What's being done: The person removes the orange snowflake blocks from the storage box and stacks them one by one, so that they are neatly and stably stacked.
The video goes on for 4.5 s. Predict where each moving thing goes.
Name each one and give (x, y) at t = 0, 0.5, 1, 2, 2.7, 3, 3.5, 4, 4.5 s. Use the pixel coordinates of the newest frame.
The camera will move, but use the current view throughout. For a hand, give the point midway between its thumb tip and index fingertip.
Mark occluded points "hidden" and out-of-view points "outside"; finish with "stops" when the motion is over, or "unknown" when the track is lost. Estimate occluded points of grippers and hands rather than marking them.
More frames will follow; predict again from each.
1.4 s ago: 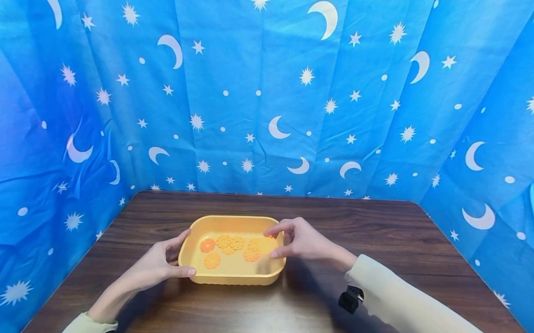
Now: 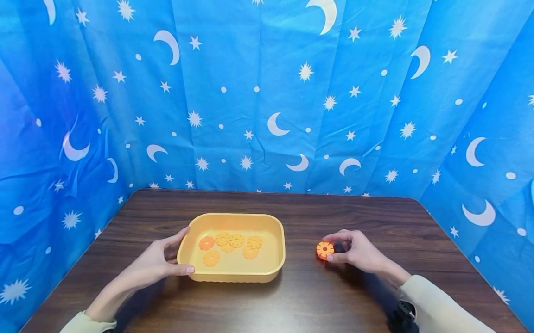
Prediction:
right hand: (328, 248) (329, 249) (328, 252) (315, 246) (293, 242) (280, 241) (267, 244) (259, 242) (257, 241)

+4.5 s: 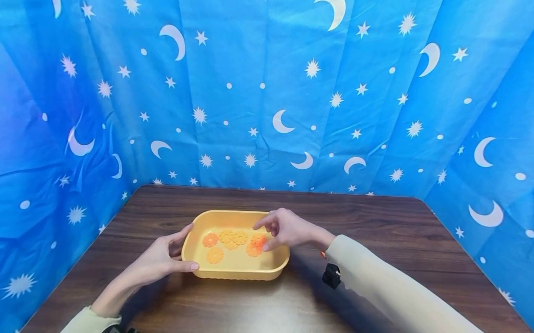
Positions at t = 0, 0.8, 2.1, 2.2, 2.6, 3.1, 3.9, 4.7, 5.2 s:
orange snowflake block: (254, 250) (254, 250) (243, 256) (241, 256) (239, 257) (240, 255) (239, 255) (236, 249) (238, 244)
right hand: (262, 239) (254, 246) (246, 256) (244, 256) (244, 257) (245, 255) (243, 255) (241, 249) (244, 243)

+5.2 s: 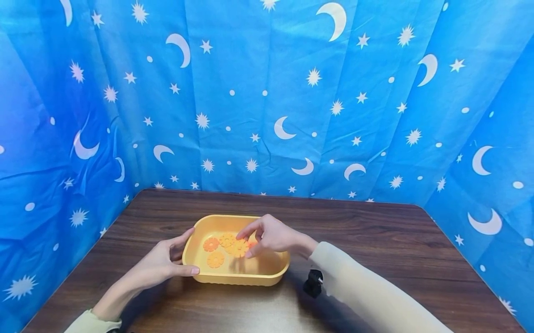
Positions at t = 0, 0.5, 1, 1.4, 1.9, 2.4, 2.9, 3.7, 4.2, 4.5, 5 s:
orange snowflake block: (239, 248) (250, 243) (271, 243) (288, 243) (308, 247) (328, 252) (331, 255) stops
right hand: (245, 247) (256, 244) (275, 242) (290, 244) (312, 246) (332, 251) (336, 254) (334, 255) (334, 256) (333, 253) (315, 245)

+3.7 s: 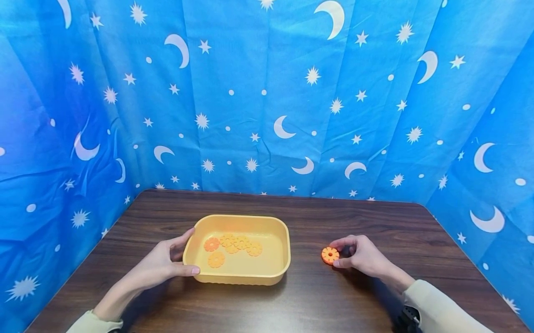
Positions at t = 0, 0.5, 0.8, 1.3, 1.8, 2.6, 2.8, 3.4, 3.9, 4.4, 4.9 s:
right hand: (335, 255) (335, 255) (334, 252) (315, 244) (292, 241) (268, 238) (264, 237) (256, 244) (251, 244) (252, 248) (253, 251)

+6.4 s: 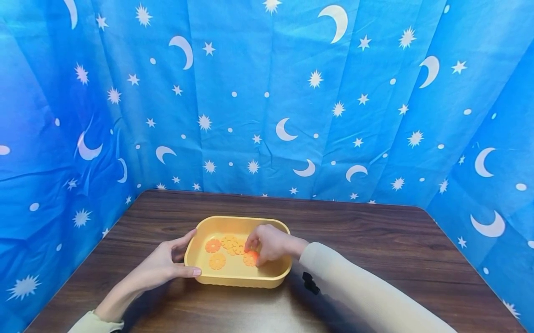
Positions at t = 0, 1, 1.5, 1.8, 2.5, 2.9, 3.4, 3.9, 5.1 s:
orange snowflake block: (250, 258) (248, 261) (249, 261) (249, 261) (248, 259) (249, 261) (246, 255) (246, 248) (282, 245)
right hand: (255, 259) (253, 261) (254, 261) (255, 261) (255, 260) (254, 261) (251, 256) (252, 249) (287, 245)

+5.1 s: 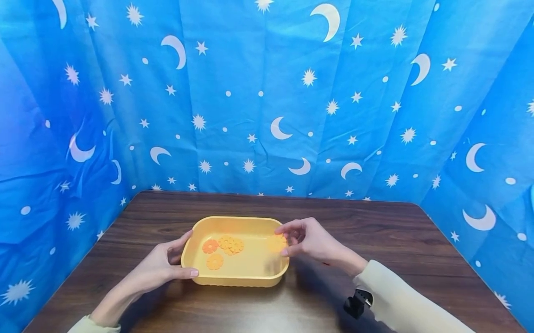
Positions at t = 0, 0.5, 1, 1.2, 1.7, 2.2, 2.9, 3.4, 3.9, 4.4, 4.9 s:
orange snowflake block: (278, 243) (298, 240) (319, 243) (325, 245) (328, 252) stops
right hand: (283, 243) (304, 241) (323, 243) (330, 247) (333, 252) (332, 254) (332, 255) (328, 249) (295, 235) (257, 238) (241, 245)

